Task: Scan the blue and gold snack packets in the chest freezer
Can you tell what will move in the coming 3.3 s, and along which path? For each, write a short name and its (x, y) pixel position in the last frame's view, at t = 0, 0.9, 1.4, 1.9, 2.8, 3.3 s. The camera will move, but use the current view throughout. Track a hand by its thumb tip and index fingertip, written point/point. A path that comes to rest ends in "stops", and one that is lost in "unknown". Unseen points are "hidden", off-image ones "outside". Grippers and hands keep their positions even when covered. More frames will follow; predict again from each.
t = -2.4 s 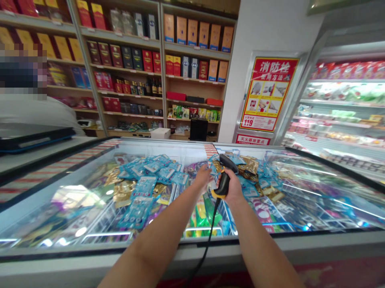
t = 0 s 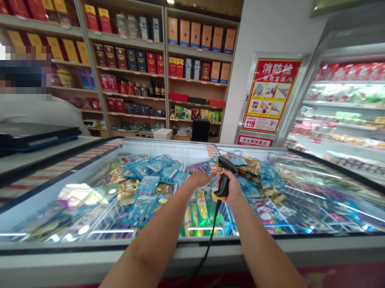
black and yellow barcode scanner: (224, 178) (221, 180) (220, 181) (220, 181) (222, 180) (249, 160)
small blue snack packet: (207, 170) (202, 168) (201, 166) (172, 158) hidden hidden
left hand: (216, 173)/(207, 172) (196, 167)/(198, 164) (194, 165)/(198, 162) (175, 160)/(168, 155) (183, 161)/(171, 148) (196, 168)/(196, 157)
right hand: (223, 170)/(221, 174) (219, 172)/(217, 176) (217, 174)/(215, 178) (218, 173)/(216, 177) (220, 172)/(218, 175) (248, 156)/(246, 158)

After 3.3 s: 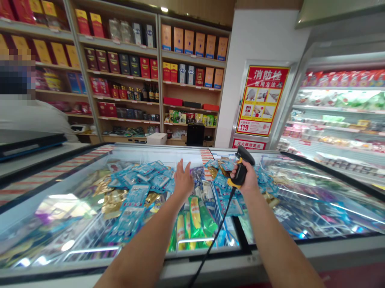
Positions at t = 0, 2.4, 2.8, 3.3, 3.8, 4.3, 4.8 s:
black and yellow barcode scanner: (242, 166) (239, 183) (235, 186) (233, 186) (233, 186) (239, 182) (236, 184)
large gold snack packet: hidden (232, 193) (232, 193) (232, 193) (232, 193) (229, 202) (227, 210)
left hand: (190, 175)/(190, 164) (205, 185)/(200, 180) (199, 203)/(194, 183) (187, 192)/(187, 176) (152, 192)/(163, 189) (216, 236)/(226, 206) (182, 182)/(183, 169)
right hand: (241, 162)/(239, 164) (234, 176)/(234, 180) (229, 178)/(227, 182) (227, 178)/(226, 182) (228, 178)/(226, 181) (234, 175)/(233, 177) (231, 176)/(230, 178)

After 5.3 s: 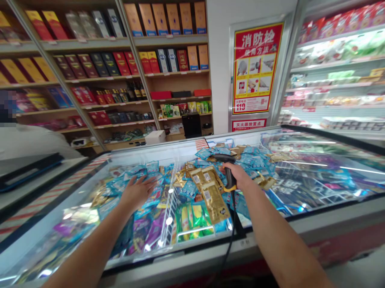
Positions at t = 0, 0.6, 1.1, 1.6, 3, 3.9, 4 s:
black and yellow barcode scanner: (228, 171) (231, 168) (235, 165) (233, 165) (226, 168) (228, 165) (228, 165)
left hand: (153, 187)/(159, 182) (163, 175)/(163, 171) (218, 153)/(213, 146) (226, 161)/(222, 154) unknown
right hand: (223, 164)/(222, 167) (226, 161)/(225, 164) (232, 157)/(232, 159) (231, 158)/(230, 160) (224, 159)/(222, 161) stops

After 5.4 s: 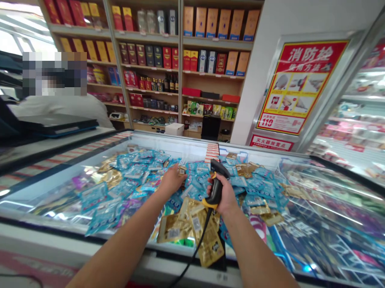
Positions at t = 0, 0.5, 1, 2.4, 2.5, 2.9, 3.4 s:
black and yellow barcode scanner: (217, 184) (214, 183) (207, 189) (212, 188) stops
small gold snack packet: (180, 172) (185, 168) (190, 164) (193, 166) (193, 166) (193, 166) (181, 155)
right hand: (215, 175)/(213, 177) (211, 172)/(209, 175) (203, 178)/(204, 180) (209, 177)/(209, 180) stops

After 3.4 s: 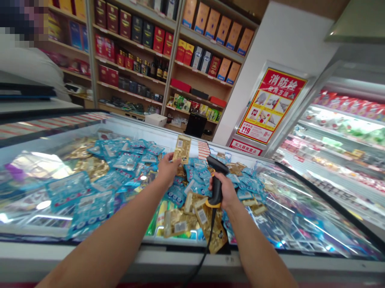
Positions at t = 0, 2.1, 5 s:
black and yellow barcode scanner: (217, 182) (205, 171) (202, 173)
left hand: (181, 158)/(177, 153) (141, 149)/(141, 149) (159, 151)/(161, 147)
right hand: (215, 172)/(212, 175) (204, 164)/(202, 167) (200, 165)/(198, 169)

